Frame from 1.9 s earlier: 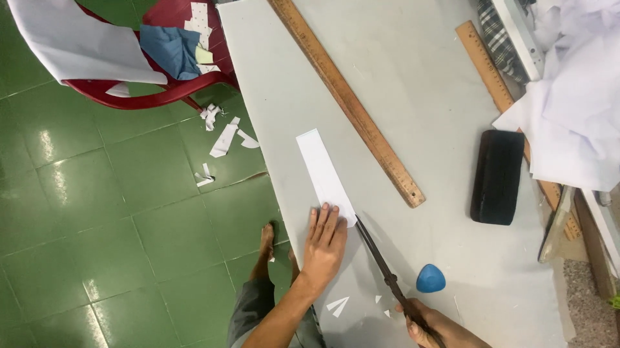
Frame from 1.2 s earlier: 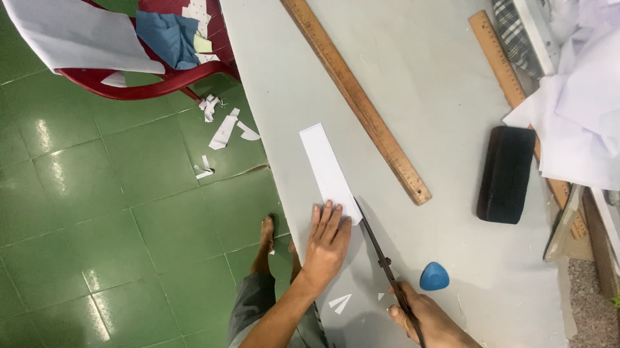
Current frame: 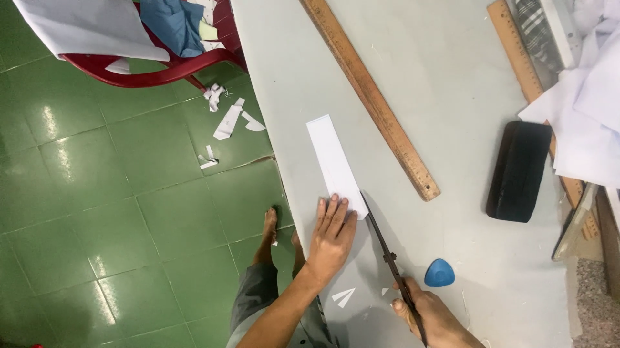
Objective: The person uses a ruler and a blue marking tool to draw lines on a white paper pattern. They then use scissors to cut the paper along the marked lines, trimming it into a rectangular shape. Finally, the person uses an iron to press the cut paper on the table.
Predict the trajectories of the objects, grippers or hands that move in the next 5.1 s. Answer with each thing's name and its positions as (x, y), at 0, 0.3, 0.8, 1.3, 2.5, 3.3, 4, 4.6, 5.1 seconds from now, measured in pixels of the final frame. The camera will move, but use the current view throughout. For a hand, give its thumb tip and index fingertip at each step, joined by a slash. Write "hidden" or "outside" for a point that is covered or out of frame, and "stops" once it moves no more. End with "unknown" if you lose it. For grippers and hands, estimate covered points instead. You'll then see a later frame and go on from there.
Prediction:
large dark tailor scissors: (389, 258) (389, 257) (388, 256) (387, 254) (358, 274) (241, 218) (247, 198) (251, 199) (253, 201)
left hand: (350, 218)/(355, 213) (350, 218)/(355, 213) (352, 218)/(354, 214) (352, 218)/(354, 213) (343, 150)/(349, 137) (328, 133)/(345, 99) stops
right hand: (393, 295)/(393, 291) (394, 296)/(394, 292) (393, 295)/(393, 292) (391, 293)/(391, 291) (336, 297)/(329, 292) (210, 228)/(202, 206) (214, 198)/(210, 185) (214, 198)/(211, 186) (216, 200)/(211, 190)

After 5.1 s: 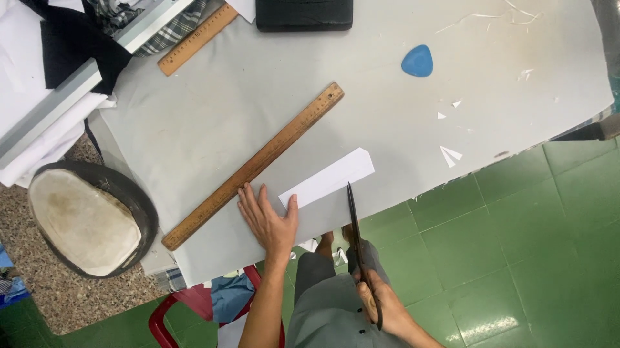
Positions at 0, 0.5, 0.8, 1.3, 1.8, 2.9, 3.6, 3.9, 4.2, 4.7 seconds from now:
large dark tailor scissors: (357, 248) (391, 259) (427, 222) (446, 106) (443, 102) (409, 139) (406, 144) stops
left hand: (293, 196)/(262, 184) (290, 196)/(262, 186) (288, 193)/(260, 184) (377, 147)/(341, 137) (452, 139)/(432, 138) (363, 168)/(369, 165) stops
right hand: (357, 283)/(352, 284) (403, 296)/(386, 287) (436, 250)/(418, 254) (466, 125)/(458, 134) (485, 90)/(473, 95) (446, 128)/(444, 132) (444, 133)/(441, 135) (444, 130)/(447, 130) (444, 129)/(445, 130) (439, 132)/(445, 131)

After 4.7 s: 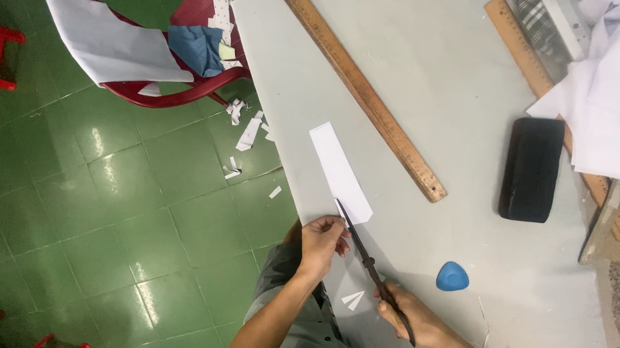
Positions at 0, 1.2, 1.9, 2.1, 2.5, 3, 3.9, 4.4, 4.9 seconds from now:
large dark tailor scissors: (368, 263) (563, 269) (556, 265) (563, 273) stops
blue triangular tailor chalk: (451, 276) (451, 276) (451, 276) (451, 276) (451, 276) (453, 274) (576, 282) outside outside
long brown wooden ruler: (361, 93) (361, 93) (361, 93) (361, 93) (361, 93) (380, 96) (397, 61) (405, 72) (405, 72)
thin white paper offcut: (341, 213) (290, 235) (298, 235) (305, 235) (347, 157) (401, 56) stops
left hand: (343, 221)/(346, 226) (287, 236)/(290, 239) (295, 237)/(297, 239) (301, 236)/(303, 238) (321, 174)/(323, 181) (375, 133)/(383, 102) (420, 133)/(435, 95) (447, 176)/(452, 138) (449, 181)/(454, 143)
right hand: (377, 301)/(374, 303) (531, 301)/(564, 291) (522, 305)/(544, 290) (528, 310)/(558, 303) (440, 286)/(493, 293) (438, 271)/(477, 280) (556, 276)/(607, 296) (613, 248)/outside (448, 308)/(473, 326)

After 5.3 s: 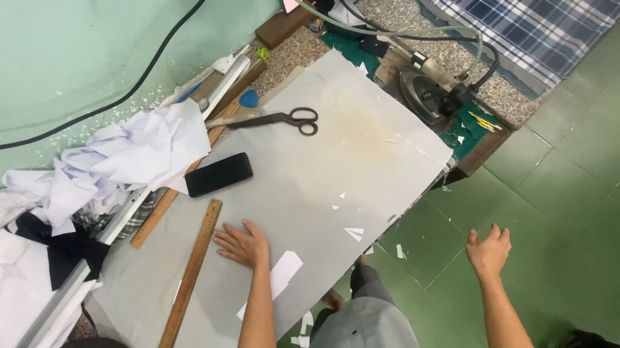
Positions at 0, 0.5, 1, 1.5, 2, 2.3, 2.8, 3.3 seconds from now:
white paper pattern piece: (274, 281) (274, 281) (274, 281) (274, 281) (268, 286) (271, 281) (308, 253) (262, 292)
steam iron with hose: (431, 94) (431, 94) (421, 103) (423, 94) (349, 161) (376, 150) (382, 145) (388, 144)
left hand: (245, 222)/(224, 227) (259, 211)/(233, 210) (442, 149)/(420, 137) (390, 210)/(371, 201) (300, 254)/(284, 264) (296, 257)/(297, 260) (292, 266)/(274, 283) (244, 284)/(217, 297)
right hand: (470, 230)/(494, 223) (435, 125)/(456, 97) (426, 80)/(431, 66) (412, 81)/(419, 73) (324, 166)/(337, 151) (353, 148)/(360, 131) (391, 158)/(378, 122) (359, 146)/(372, 131)

